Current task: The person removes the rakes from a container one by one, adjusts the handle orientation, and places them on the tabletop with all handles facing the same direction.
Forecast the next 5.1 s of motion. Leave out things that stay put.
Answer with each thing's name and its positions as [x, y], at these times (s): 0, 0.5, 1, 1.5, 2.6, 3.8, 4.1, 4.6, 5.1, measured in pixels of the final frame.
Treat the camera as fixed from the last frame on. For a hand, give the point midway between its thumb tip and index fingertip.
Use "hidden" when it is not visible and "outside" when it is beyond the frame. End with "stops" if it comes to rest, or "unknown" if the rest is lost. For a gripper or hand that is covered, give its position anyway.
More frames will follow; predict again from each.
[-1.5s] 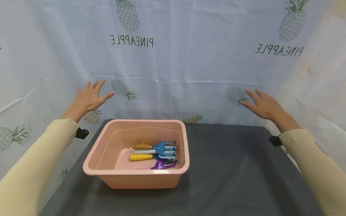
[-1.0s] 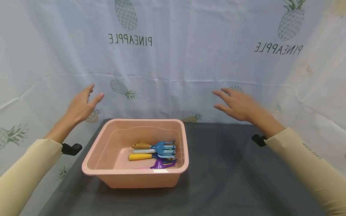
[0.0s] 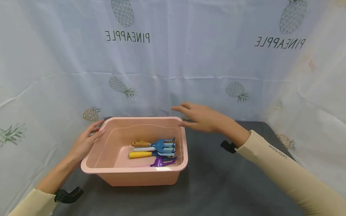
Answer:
right hand: [173, 118] [154, 120] [136, 128] [135, 136] [140, 148] [141, 148] [138, 148] [133, 148] [132, 146]

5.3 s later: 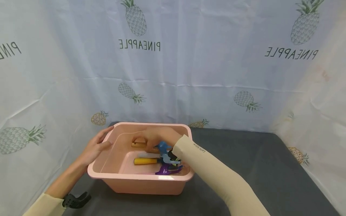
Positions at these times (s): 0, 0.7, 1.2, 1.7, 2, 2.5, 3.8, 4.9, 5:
blue rake with wooden handle: [158, 146] [162, 133] [181, 129] [205, 126] [218, 128] [223, 136] [219, 145] stops
right hand: [137, 149] [142, 132] [161, 126] [185, 124] [199, 124] [207, 133] [206, 144] [206, 139] [205, 136]

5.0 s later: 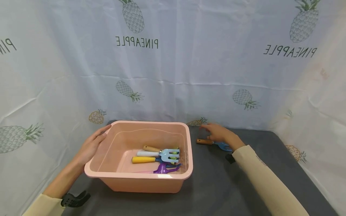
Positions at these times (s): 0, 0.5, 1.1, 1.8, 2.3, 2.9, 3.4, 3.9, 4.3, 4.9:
right hand: [203, 135] [194, 121] [172, 119] [150, 132] [142, 140] [142, 151] [141, 153] [147, 154] stops

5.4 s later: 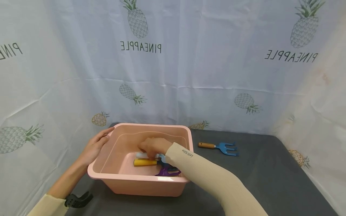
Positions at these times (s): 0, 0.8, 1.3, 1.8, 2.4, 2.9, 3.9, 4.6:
pale blue plastic rake: [159, 157] [158, 153] [156, 147] [156, 140] [170, 130] [188, 125] [224, 129] [230, 145]
right hand: [149, 156] [143, 155] [139, 149] [137, 141] [152, 128] [170, 122] [208, 124] [216, 141]

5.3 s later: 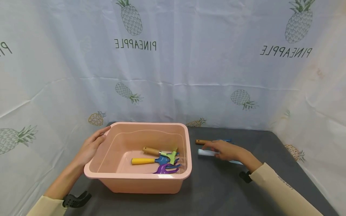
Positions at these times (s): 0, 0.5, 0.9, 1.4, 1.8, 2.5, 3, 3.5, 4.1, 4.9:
right hand: [210, 153] [208, 159] [208, 160] [208, 160] [208, 159] [209, 148] [206, 138] [190, 128] [160, 130] [140, 140]

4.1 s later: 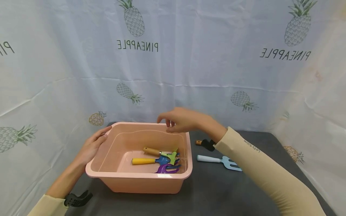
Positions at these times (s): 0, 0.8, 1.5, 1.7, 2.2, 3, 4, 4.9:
green rake with wooden handle: [162, 154] [162, 154] [162, 154] [162, 154] [161, 154] [160, 156] [157, 155] [155, 150]
right hand: [161, 130] [141, 140] [142, 149] [141, 150] [141, 154] [145, 156] [141, 155] [138, 150]

